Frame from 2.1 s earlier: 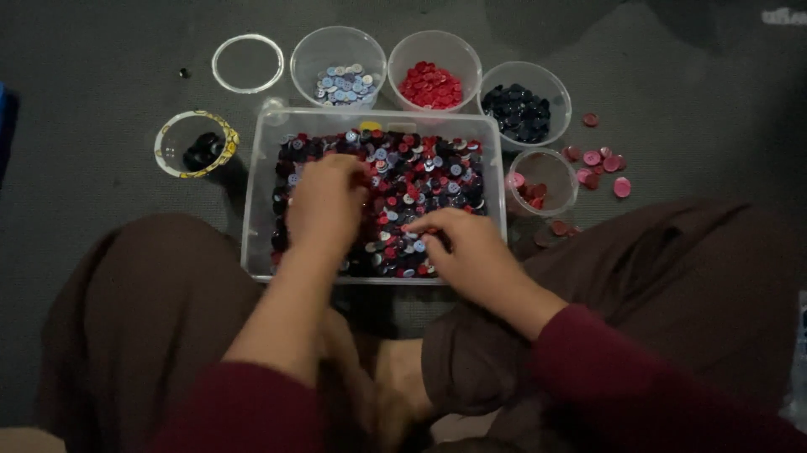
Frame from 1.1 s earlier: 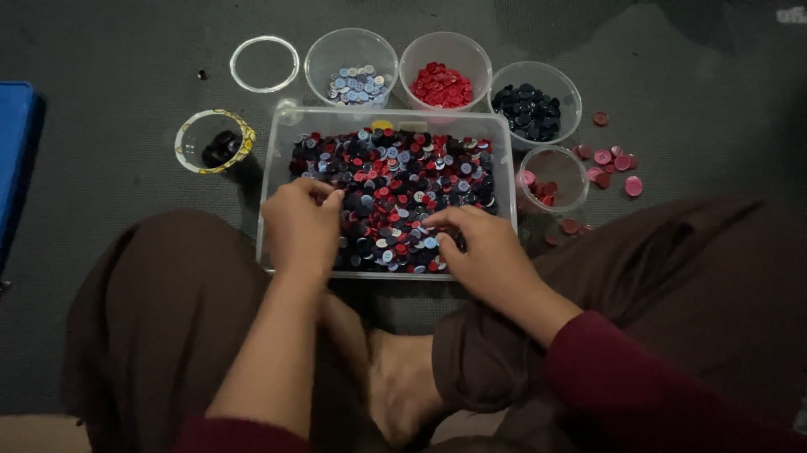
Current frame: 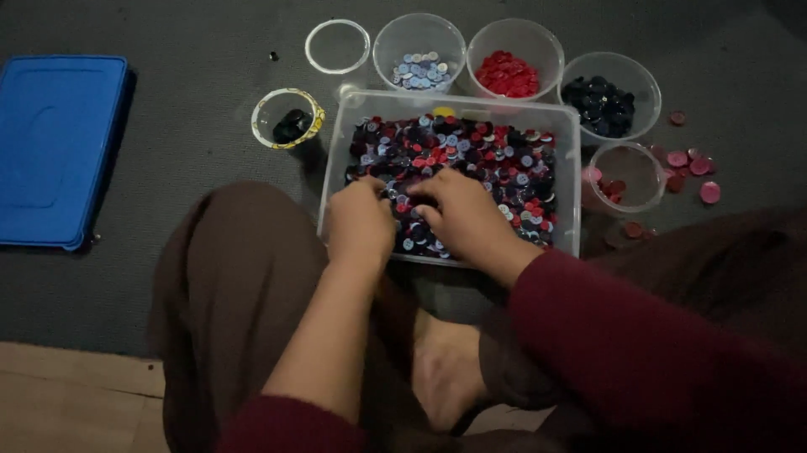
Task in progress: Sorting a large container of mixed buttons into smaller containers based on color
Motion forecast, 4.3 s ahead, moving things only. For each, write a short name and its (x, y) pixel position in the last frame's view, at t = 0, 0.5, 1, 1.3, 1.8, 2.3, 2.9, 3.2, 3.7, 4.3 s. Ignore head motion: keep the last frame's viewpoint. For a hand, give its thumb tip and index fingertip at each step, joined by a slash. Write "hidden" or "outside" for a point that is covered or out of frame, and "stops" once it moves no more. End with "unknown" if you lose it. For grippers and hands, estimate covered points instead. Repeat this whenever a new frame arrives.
dark navy button: hidden hidden (488, 176) (524, 167) hidden hidden hidden hidden hidden hidden
dark navy button: hidden hidden hidden hidden hidden hidden hidden (520, 178) (571, 89) hidden
left hand: (382, 205)/(383, 194) (401, 202)/(403, 196) (471, 189)/(471, 185) (519, 173)/(515, 171) (473, 192)/(466, 186) (484, 180)/(477, 170) (489, 179)/(485, 180) (516, 184)/(512, 190) (570, 98)/(563, 92) (476, 161)/(473, 157)
right hand: (420, 211)/(414, 195) (447, 226)/(440, 219) (502, 181)/(515, 147) (525, 180)/(532, 155) (639, 85)/(657, 55) (517, 188)/(521, 177) (527, 159)/(526, 162) (609, 106)/(588, 118) (553, 185)/(559, 169) (518, 171)/(526, 150)

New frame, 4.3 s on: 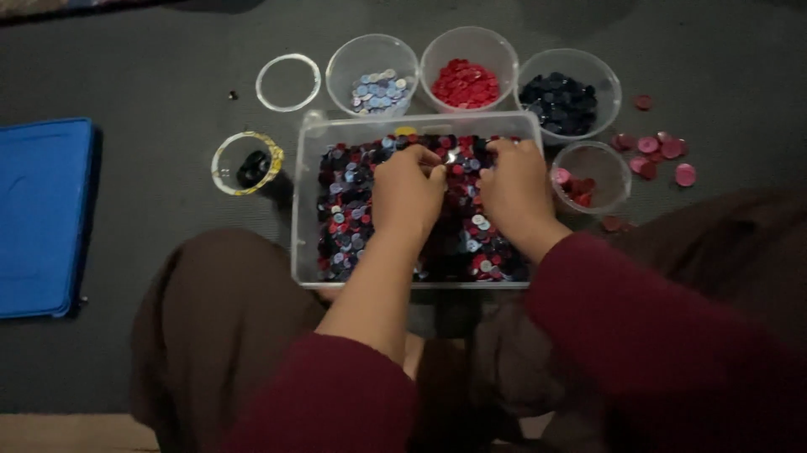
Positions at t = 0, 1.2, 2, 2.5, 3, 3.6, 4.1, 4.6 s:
dark navy button: hidden hidden hidden (485, 146) (534, 106) hidden hidden hidden
dark navy button: hidden hidden hidden (456, 167) (485, 156) (519, 115) hidden hidden
left hand: (438, 173)/(436, 169) (456, 186)/(453, 175) (450, 173)/(444, 176) (455, 175)/(448, 173) (474, 167)/(473, 162) (515, 128)/(516, 117) (452, 190)/(449, 185) (464, 190)/(458, 177)
right hand: (486, 174)/(492, 151) (505, 155)/(511, 143) (468, 176)/(483, 185) (492, 154)/(491, 146) (550, 105)/(540, 106) (506, 206)/(512, 206) (486, 207)/(484, 210) (484, 178)/(478, 167)

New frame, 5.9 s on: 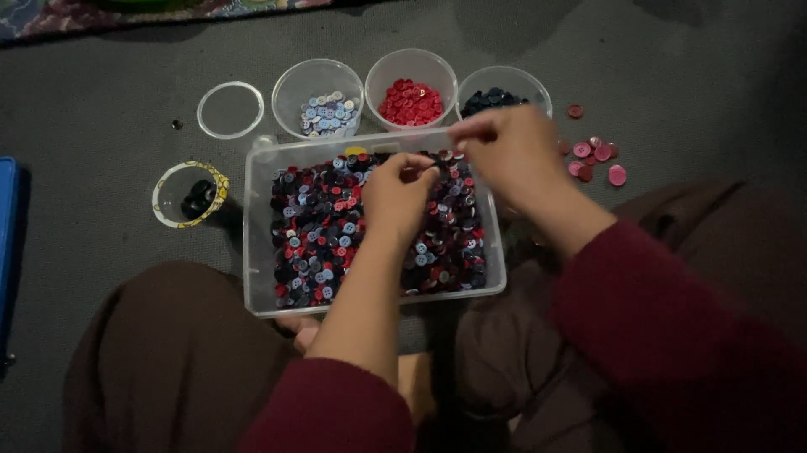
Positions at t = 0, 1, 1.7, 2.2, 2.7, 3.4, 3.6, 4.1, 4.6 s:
left hand: (434, 176)/(430, 171) (419, 199)/(429, 188) (410, 207)/(410, 199) (417, 198)/(416, 196) (449, 137)/(456, 128) (428, 197)/(435, 192) (427, 195)/(426, 194) (414, 199)/(416, 195) (428, 202)/(422, 198)
right hand: (467, 145)/(450, 135) (458, 200)/(454, 193) (438, 184)/(439, 171) (431, 165)/(434, 165) (474, 147)/(481, 148) (454, 184)/(460, 192) (458, 184)/(460, 187) (445, 168)/(459, 179) (446, 161)/(439, 167)

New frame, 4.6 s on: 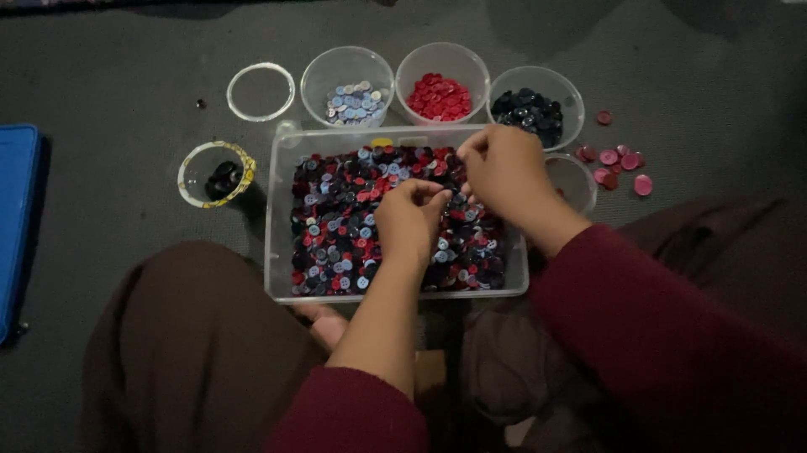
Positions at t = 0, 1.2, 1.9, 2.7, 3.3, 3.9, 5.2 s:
left hand: (447, 200)/(441, 195) (443, 201)/(449, 189) (361, 201)/(345, 187) (361, 192)/(338, 178) (359, 249)/(370, 236) (363, 254)/(365, 236) (373, 249)/(367, 229)
right hand: (469, 159)/(461, 165) (458, 177)/(462, 184) (456, 214)/(461, 196) (433, 206)/(423, 170) (450, 245)/(448, 224) (456, 237)/(448, 221) (382, 167)/(385, 163)

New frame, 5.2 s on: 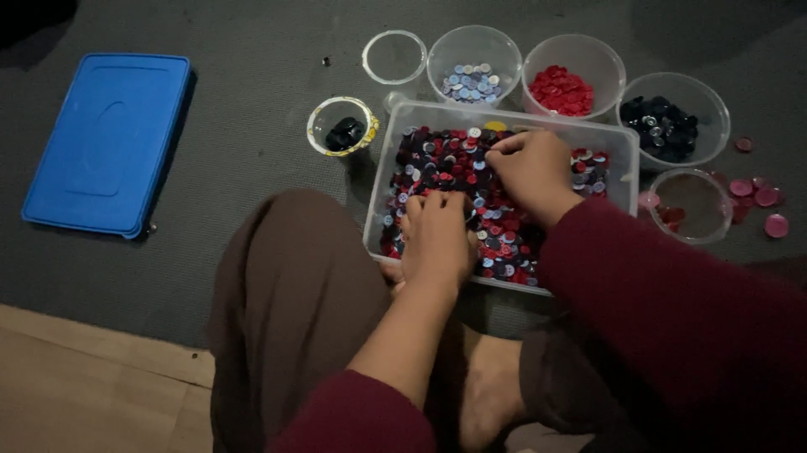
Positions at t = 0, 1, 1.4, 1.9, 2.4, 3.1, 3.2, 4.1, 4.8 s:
left hand: (468, 239)/(465, 218) (471, 181)/(469, 176) (505, 213)/(501, 205) (512, 211)/(511, 210) (514, 213)/(513, 211) (642, 106)/(633, 113) (606, 134)/(596, 135) (549, 207)/(546, 206) (525, 195)/(524, 183)
right hand: (491, 159)/(494, 156) (557, 218)/(569, 196) (539, 242)/(539, 230) (563, 231)/(557, 216) (555, 233)/(555, 227) (603, 215)/(597, 220) (617, 209)/(591, 199) (588, 209)/(577, 196) (566, 241)/(560, 235)

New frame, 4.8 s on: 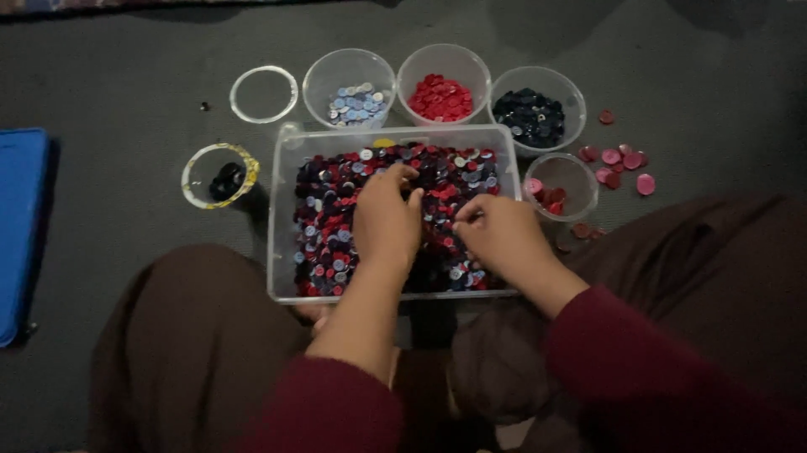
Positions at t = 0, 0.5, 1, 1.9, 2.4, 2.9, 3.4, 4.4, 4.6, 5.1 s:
dark navy button: hidden hidden (463, 211) (456, 195) (472, 167) (517, 129) hidden hidden hidden hidden
dark navy button: hidden hidden hidden hidden (447, 193) (458, 185) (510, 110) hidden hidden hidden
left hand: (417, 195)/(416, 184) (415, 223)/(413, 219) (402, 221)/(398, 218) (411, 216)/(408, 214) (444, 202)/(441, 198) (456, 196)/(452, 195) (504, 124)/(506, 113) (412, 226)/(414, 217) (415, 227)/(418, 216) (420, 230)/(420, 220)
right hand: (465, 231)/(461, 226) (461, 257)/(450, 243) (458, 225)/(467, 208) (465, 187)/(453, 201) (479, 164)/(473, 166) (526, 126)/(526, 134) (468, 220)/(468, 223) (448, 236)/(448, 214) (455, 227)/(456, 208) (456, 230)/(459, 203)

